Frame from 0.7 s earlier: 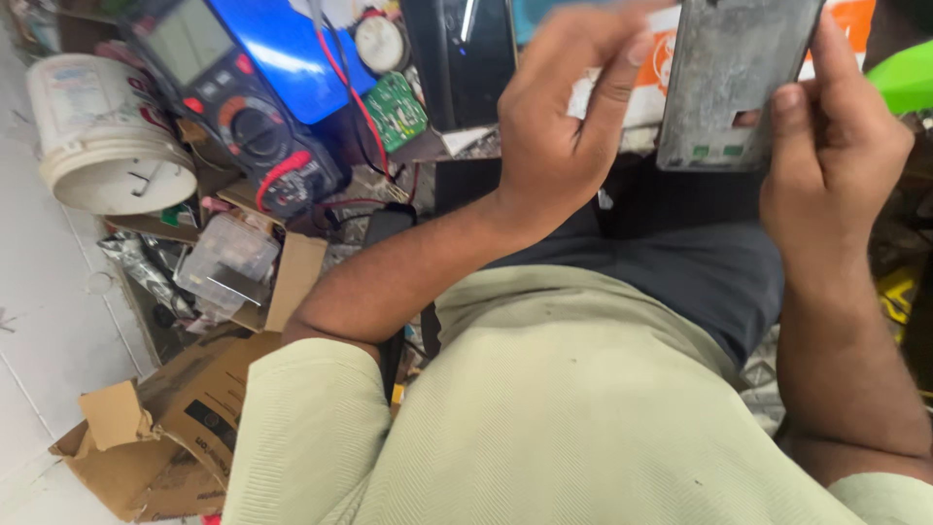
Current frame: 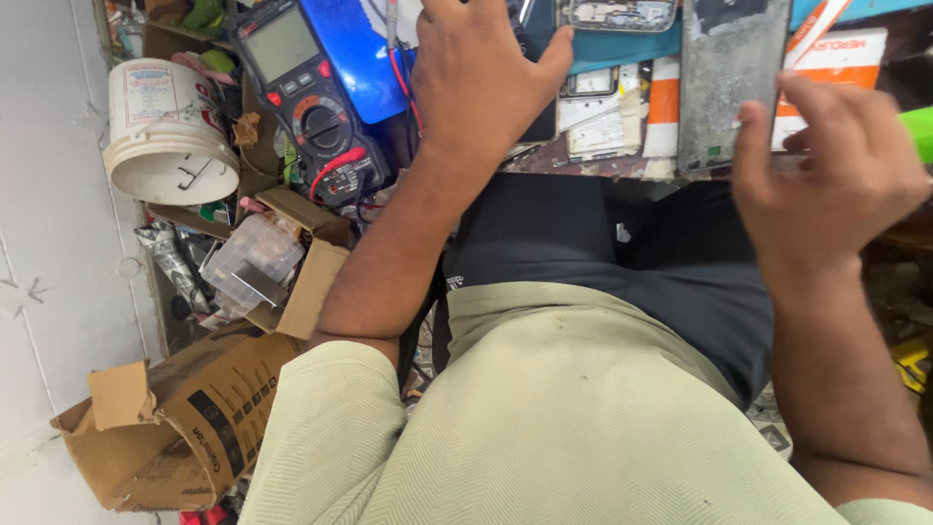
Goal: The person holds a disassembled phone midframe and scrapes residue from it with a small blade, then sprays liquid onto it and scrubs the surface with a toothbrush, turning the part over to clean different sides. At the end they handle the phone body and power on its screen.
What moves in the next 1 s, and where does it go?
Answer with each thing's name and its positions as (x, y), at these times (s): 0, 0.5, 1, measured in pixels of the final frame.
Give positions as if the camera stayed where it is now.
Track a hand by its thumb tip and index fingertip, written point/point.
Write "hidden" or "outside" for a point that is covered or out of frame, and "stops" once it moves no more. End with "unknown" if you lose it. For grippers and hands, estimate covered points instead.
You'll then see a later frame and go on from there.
gray metal phone midframe: (730, 73) (780, 59) (780, 59)
black smartphone: (534, 41) (526, 31) (695, 154)
left hand: (562, 34)/outside (551, 31)/outside (711, 218)/(680, 67)
right hand: (762, 129)/(784, 94) (685, 185)/(726, 154) (801, 232)/(685, 153)

